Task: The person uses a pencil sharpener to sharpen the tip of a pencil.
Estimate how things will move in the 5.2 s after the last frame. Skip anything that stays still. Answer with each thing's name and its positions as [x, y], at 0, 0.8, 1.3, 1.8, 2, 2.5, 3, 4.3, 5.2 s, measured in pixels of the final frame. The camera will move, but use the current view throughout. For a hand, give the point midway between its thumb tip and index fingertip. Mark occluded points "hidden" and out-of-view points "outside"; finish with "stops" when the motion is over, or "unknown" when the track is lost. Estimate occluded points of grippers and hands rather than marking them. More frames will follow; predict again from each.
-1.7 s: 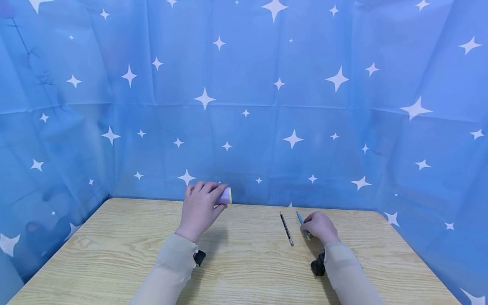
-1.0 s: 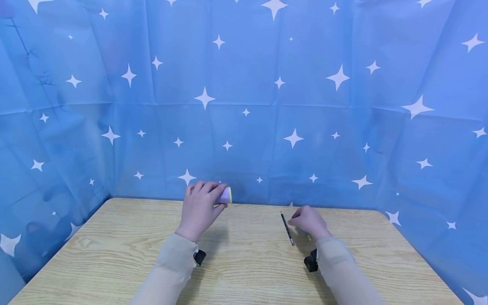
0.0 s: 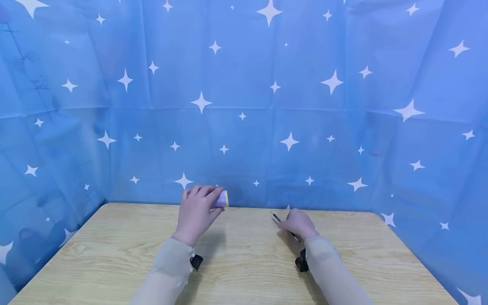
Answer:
purple pencil sharpener with yellow rim: [219, 199] [217, 198] [217, 199] [217, 199] [217, 200] [220, 201] [221, 201] [225, 203] [230, 205]
black pencil: [285, 227] [275, 195] [260, 203] [255, 204] [254, 205] stops
left hand: [230, 199] [227, 198] [227, 199] [228, 200] [229, 201] [231, 200] [232, 201] [235, 203] [240, 206]
right hand: [292, 226] [284, 196] [272, 203] [267, 205] [266, 205] [265, 206] [262, 207] [260, 206] [256, 204]

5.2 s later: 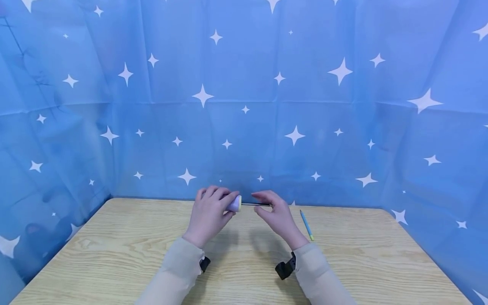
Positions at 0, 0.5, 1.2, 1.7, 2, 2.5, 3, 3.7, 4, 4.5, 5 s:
right hand: [259, 201] [259, 201] [266, 199] [268, 200] [268, 201] [266, 201] [264, 203] [266, 204] stops

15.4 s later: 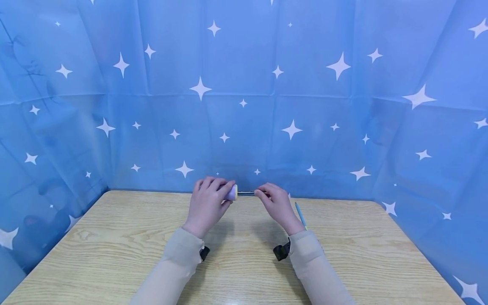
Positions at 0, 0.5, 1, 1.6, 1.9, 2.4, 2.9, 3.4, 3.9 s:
right hand: [260, 193] [262, 194] [260, 193] [268, 189] [269, 190] [269, 190] [271, 191] [275, 195] [272, 187]

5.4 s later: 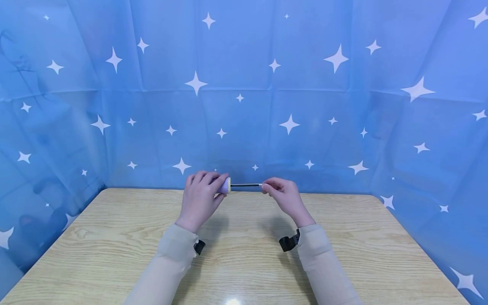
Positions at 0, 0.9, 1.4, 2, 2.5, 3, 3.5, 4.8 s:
black pencil: [245, 185] [247, 186] [247, 188] [247, 188] [248, 189] [247, 189] [248, 191] [254, 189]
right hand: [268, 187] [269, 189] [273, 191] [262, 185] [253, 189] [252, 189] [253, 191] [263, 191]

